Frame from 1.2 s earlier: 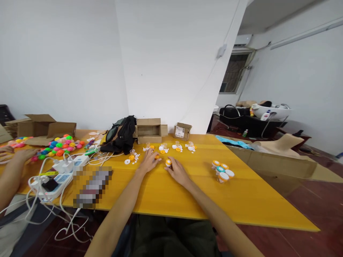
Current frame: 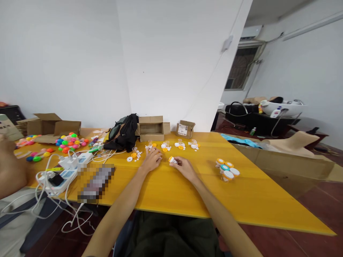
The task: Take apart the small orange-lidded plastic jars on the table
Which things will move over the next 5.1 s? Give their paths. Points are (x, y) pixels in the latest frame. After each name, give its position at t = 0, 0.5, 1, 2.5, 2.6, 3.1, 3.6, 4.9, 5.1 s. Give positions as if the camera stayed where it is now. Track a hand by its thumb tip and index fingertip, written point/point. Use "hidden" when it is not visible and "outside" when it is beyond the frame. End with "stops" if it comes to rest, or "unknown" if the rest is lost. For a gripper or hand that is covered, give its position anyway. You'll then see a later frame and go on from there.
clear plastic jar body: (174, 163) (174, 162) (172, 163) (172, 162) (172, 162) (172, 162) (172, 161) (175, 158) (184, 156)
left hand: (160, 158)/(164, 158) (172, 165)/(175, 161) (172, 166)/(172, 163) (172, 165)/(172, 161) (172, 165)/(172, 161) (172, 165)/(172, 161) (172, 165)/(173, 161) (171, 166)/(169, 160) (171, 165)/(170, 160)
right hand: (169, 164)/(170, 163) (170, 163)/(172, 162) (171, 160)/(172, 164) (171, 161)/(170, 159) (171, 161)/(171, 159) (171, 162)/(170, 161) (171, 161)/(171, 161) (174, 157)/(174, 155) (180, 158)/(178, 153)

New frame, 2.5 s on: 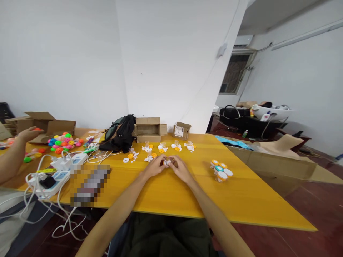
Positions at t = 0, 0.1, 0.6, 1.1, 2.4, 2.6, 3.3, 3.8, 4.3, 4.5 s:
clear plastic jar body: (169, 163) (169, 163) (169, 163) (168, 163) (172, 159) (180, 157) stops
right hand: (168, 162)/(167, 160) (168, 162)/(168, 160) (167, 163)/(167, 162) (167, 162)/(167, 162) (171, 158)/(170, 156) (176, 159)/(175, 154) (173, 158)/(173, 157) (169, 159)/(169, 157) (167, 161)/(168, 162) (166, 162)/(167, 162)

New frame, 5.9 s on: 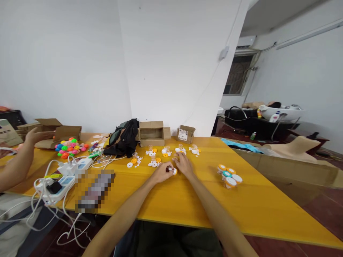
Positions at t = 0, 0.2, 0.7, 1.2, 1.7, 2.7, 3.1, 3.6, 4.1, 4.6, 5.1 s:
left hand: (172, 173)/(173, 173) (172, 172)/(173, 172) (174, 169)/(176, 172) (174, 169)/(178, 173) (175, 169)/(179, 173) (177, 169)/(177, 173) (175, 169)/(175, 172) (178, 169)/(175, 171) (177, 170)/(176, 170) (177, 171)/(176, 170) (175, 171)/(176, 169)
right hand: (175, 159)/(174, 155) (175, 159)/(174, 156) (173, 169)/(172, 168) (172, 171)/(172, 171) (173, 171)/(171, 171) (174, 170)/(171, 172) (174, 171)/(170, 168) (175, 172)/(172, 167) (177, 172)/(171, 166) (177, 173)/(171, 167) (175, 172)/(175, 167)

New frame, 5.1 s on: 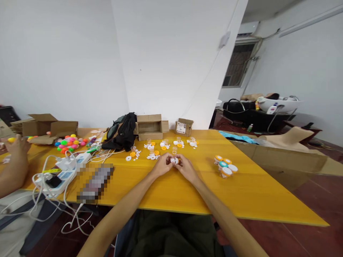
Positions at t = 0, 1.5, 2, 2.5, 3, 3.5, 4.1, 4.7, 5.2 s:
orange jar lid: (176, 161) (175, 162) (176, 162) (177, 160) (183, 158) hidden hidden hidden hidden
left hand: (172, 163)/(174, 161) (173, 163)/(175, 164) (173, 163)/(175, 164) (172, 160)/(173, 159) (174, 161)/(174, 159) (178, 162)/(174, 160) (178, 164)/(174, 161) (171, 160)/(173, 162) (173, 155)/(174, 157)
right hand: (173, 164)/(172, 160) (174, 164)/(169, 163) (173, 164)/(169, 163) (175, 163)/(172, 159) (179, 159)/(177, 156) (175, 156)/(174, 163) (177, 156)/(177, 166) (179, 154)/(179, 161) (177, 156)/(175, 159)

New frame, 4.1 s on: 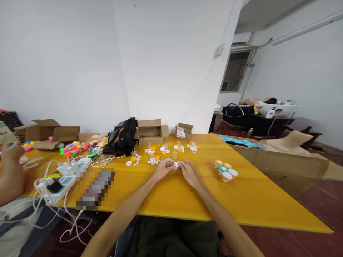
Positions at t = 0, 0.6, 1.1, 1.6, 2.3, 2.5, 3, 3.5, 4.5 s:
orange jar lid: hidden hidden hidden hidden hidden hidden (185, 163) (178, 165) (176, 164)
left hand: (179, 169)/(175, 166) (172, 165)/(174, 166) (173, 160)/(175, 162) (178, 164)/(175, 164) (173, 164)/(175, 164) (170, 164)/(174, 165) (170, 165)/(174, 165) (176, 169)/(179, 165) (177, 171)/(177, 167)
right hand: (177, 161)/(178, 171) (180, 158)/(179, 166) (177, 160)/(175, 163) (177, 162)/(174, 166) (179, 160)/(177, 165) (177, 162)/(177, 165) (184, 165)/(182, 162) (174, 166)/(175, 164) (174, 164)/(174, 162)

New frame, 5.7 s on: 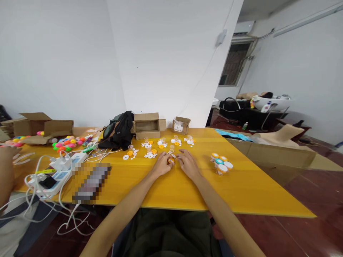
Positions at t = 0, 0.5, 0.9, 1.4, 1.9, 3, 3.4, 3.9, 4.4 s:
right hand: (179, 158)/(173, 158) (177, 158)/(171, 157) (182, 158)/(178, 157) (177, 161)/(175, 160) (178, 158)/(173, 155) (174, 155)/(170, 157) (174, 156)/(172, 157) (171, 160)/(170, 159) (172, 160)/(170, 159)

